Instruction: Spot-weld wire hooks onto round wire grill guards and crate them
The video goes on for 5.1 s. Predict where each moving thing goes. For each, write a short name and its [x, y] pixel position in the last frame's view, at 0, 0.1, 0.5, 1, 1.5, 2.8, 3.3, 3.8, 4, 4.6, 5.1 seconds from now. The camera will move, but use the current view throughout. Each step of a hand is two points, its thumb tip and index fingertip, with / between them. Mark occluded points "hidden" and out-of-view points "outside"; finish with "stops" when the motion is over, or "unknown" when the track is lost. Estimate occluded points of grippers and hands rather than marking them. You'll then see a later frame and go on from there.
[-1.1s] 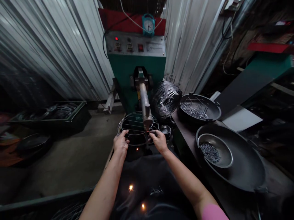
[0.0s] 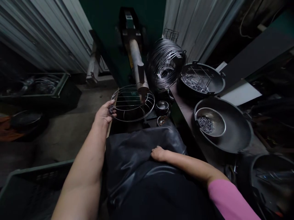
left hand: [115, 101]/[113, 104] [115, 103]/[112, 107] [117, 112]/[112, 117] [117, 113]/[115, 117] [114, 110]/[114, 115] [115, 109]/[110, 113] [117, 109]/[111, 113] [116, 105]/[110, 110] [117, 105]/[110, 110] [117, 102]/[110, 107] [118, 102]/[112, 107]
right hand: [154, 157]/[154, 158] [152, 156]/[152, 157] [157, 148]/[155, 147] [161, 146]/[160, 146] [166, 141]/[163, 134] [166, 139]/[167, 137] [153, 117]/[153, 116] [148, 114]/[147, 114] [147, 116]/[145, 116] [147, 113]/[147, 113] [148, 114]/[147, 114]

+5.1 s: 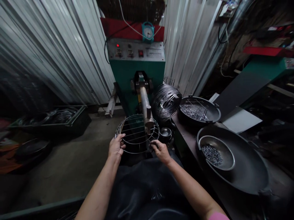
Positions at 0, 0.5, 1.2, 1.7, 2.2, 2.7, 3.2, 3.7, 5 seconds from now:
right hand: [151, 144]/[150, 144] [151, 142]/[150, 142] [151, 138]/[150, 139] [168, 153]/[164, 149] [172, 169]/[170, 169] [154, 142]/[152, 141] [151, 141]/[149, 141] [150, 137]/[149, 138] [167, 163]/[166, 164]

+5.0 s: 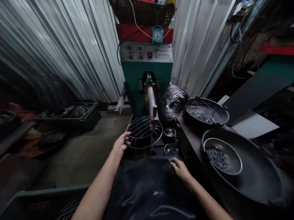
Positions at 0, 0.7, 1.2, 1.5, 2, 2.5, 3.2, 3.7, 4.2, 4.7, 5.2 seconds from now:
right hand: [170, 161]/[168, 162] [155, 141]/[153, 141] [155, 137]/[154, 137] [156, 136]/[154, 136] [155, 136]/[154, 136] [159, 139]/[157, 136] [158, 189]/[157, 190] [173, 178]/[170, 179] [155, 138]/[153, 138] stops

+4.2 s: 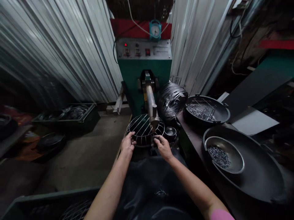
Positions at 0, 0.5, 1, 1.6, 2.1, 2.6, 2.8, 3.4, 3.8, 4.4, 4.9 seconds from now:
round wire grill guard: [145, 130] [145, 130] [145, 129] [146, 129] [147, 131] [148, 132] [148, 135] [152, 140] [154, 141] stops
right hand: [155, 139]/[154, 139] [155, 139]/[153, 139] [156, 137]/[154, 137] [156, 135]/[155, 136] [168, 151]/[166, 146] [173, 159]/[169, 157] [173, 160]/[170, 158] [161, 138]/[159, 138] [160, 140]/[160, 141] [160, 138]/[159, 138] [160, 140]/[159, 141]

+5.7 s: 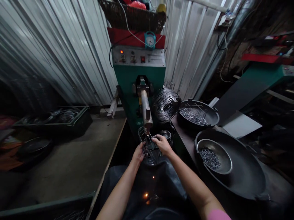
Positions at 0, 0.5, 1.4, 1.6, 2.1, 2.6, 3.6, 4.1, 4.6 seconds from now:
right hand: [152, 138]/[151, 140] [156, 149]/[156, 149] [157, 148]/[157, 149] [157, 146]/[157, 149] [156, 145]/[156, 147] [155, 146]/[155, 147] [155, 145]/[155, 146] [156, 148]/[156, 148] [152, 138]/[152, 139]

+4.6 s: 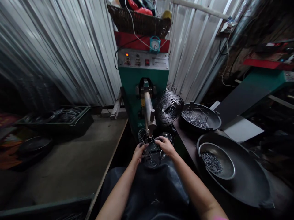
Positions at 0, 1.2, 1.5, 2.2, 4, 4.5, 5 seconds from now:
left hand: [148, 144]/[145, 143] [147, 146]/[146, 147] [146, 148]/[146, 148] [146, 146]/[148, 148] [150, 152]/[145, 143] unknown
right hand: [154, 141]/[155, 142] [158, 151]/[158, 151] [159, 155]/[158, 155] [156, 145]/[156, 147] stops

